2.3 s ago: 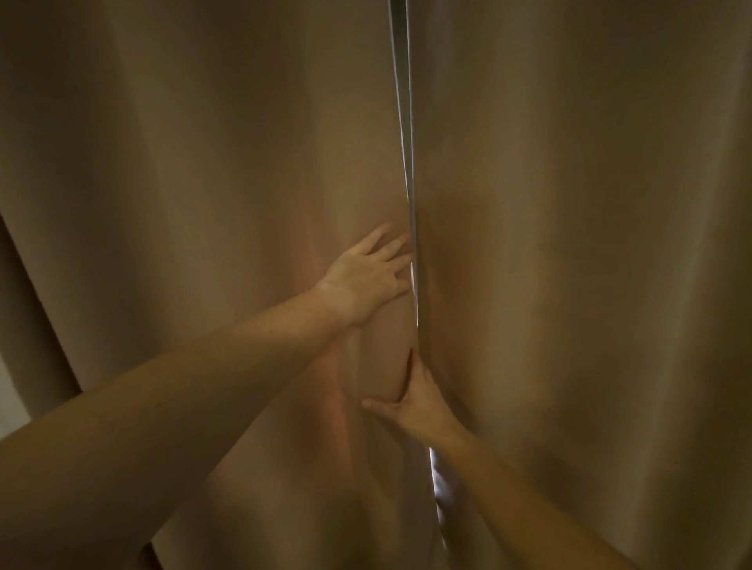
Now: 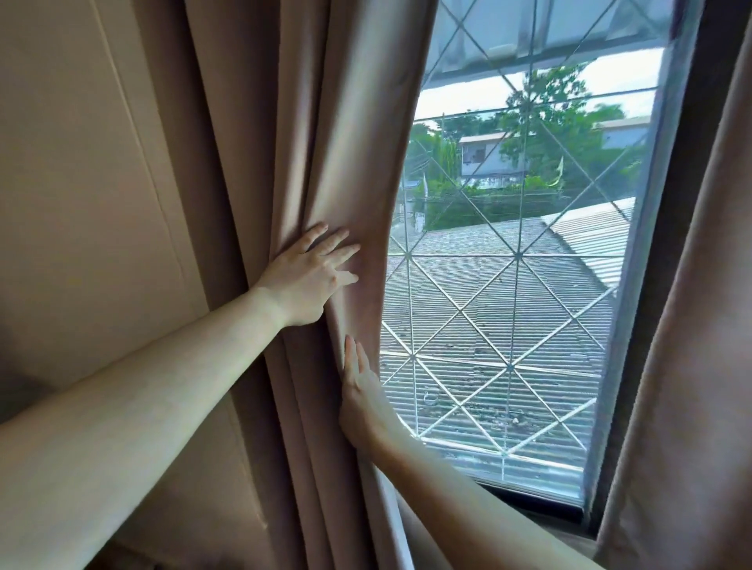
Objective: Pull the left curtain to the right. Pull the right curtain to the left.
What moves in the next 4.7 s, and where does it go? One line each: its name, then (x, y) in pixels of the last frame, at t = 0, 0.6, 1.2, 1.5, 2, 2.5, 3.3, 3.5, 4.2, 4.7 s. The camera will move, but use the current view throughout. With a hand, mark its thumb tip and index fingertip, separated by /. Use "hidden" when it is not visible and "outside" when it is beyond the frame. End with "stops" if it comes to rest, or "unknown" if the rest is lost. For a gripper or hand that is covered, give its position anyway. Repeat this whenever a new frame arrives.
brown curtain panel: (311, 259) (275, 263) (248, 258) (233, 258) (219, 271) (242, 268) (299, 268) (298, 263) (298, 263) hidden
brown curtain panel: (699, 388) (699, 388) (699, 388) (699, 388) (699, 388) (699, 388) (699, 388) (699, 388) (699, 388) outside
left hand: (327, 282)/(353, 264) (285, 318)/(297, 280) (227, 310)/(243, 276) (204, 301)/(223, 271) (183, 305)/(203, 276) (203, 314)/(222, 289) (372, 309)/(379, 278) (446, 292)/(443, 253) (729, 225)/(706, 171) outside
right hand: (370, 399)/(355, 338) (263, 365)/(291, 324) (199, 366)/(235, 322) (181, 362)/(210, 318) (163, 365)/(194, 323) (199, 379)/(226, 329) (381, 403)/(394, 346) (442, 405)/(450, 345) (680, 430)/(667, 360) outside/(740, 349)

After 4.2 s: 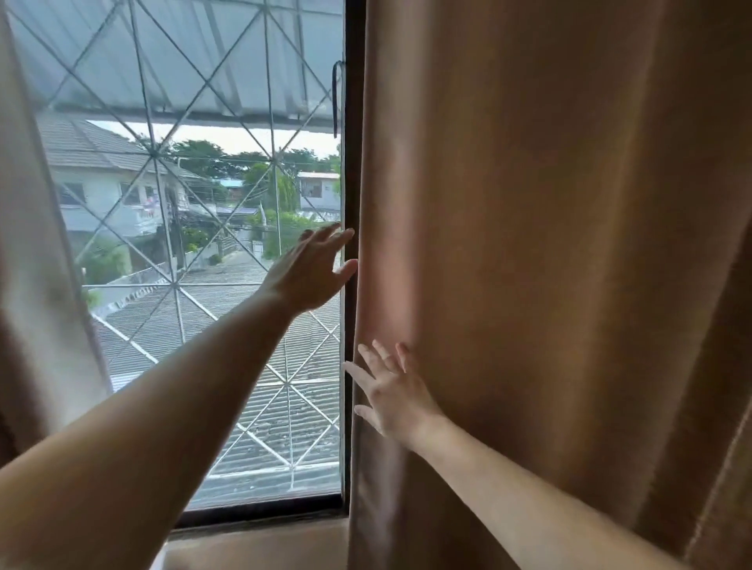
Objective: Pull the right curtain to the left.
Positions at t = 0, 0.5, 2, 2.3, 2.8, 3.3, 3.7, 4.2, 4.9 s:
brown curtain panel: (552, 282) (555, 286) (639, 288) (657, 278) (696, 280) (721, 277) (744, 268) outside outside
left hand: (356, 261)/(350, 226) (454, 229)/(427, 177) (588, 244)/(572, 185) (613, 247)/(600, 188) (670, 244)/(654, 190) (706, 245)/(697, 190) (739, 242)/(729, 190) outside outside
right hand: (353, 404)/(346, 355) (403, 375)/(393, 342) (531, 377)/(518, 358) (556, 375)/(544, 359) (616, 375)/(605, 359) (655, 363)/(645, 352) (682, 359)/(670, 350) (713, 358)/(700, 347) (745, 360)/(728, 347)

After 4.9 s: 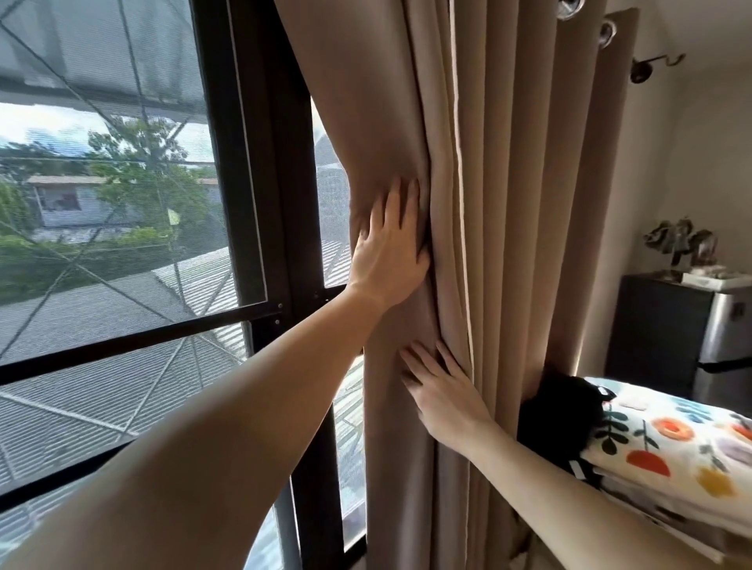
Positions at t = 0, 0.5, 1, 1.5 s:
brown curtain panel: (441, 282) (452, 289) (449, 296) (427, 324)
left hand: (422, 245)/(407, 189) (433, 250)/(414, 194) (427, 261)/(407, 202) (392, 292)/(371, 226)
right hand: (422, 393)/(409, 375) (431, 386)/(421, 377) (426, 408)/(415, 394) (394, 456)/(379, 430)

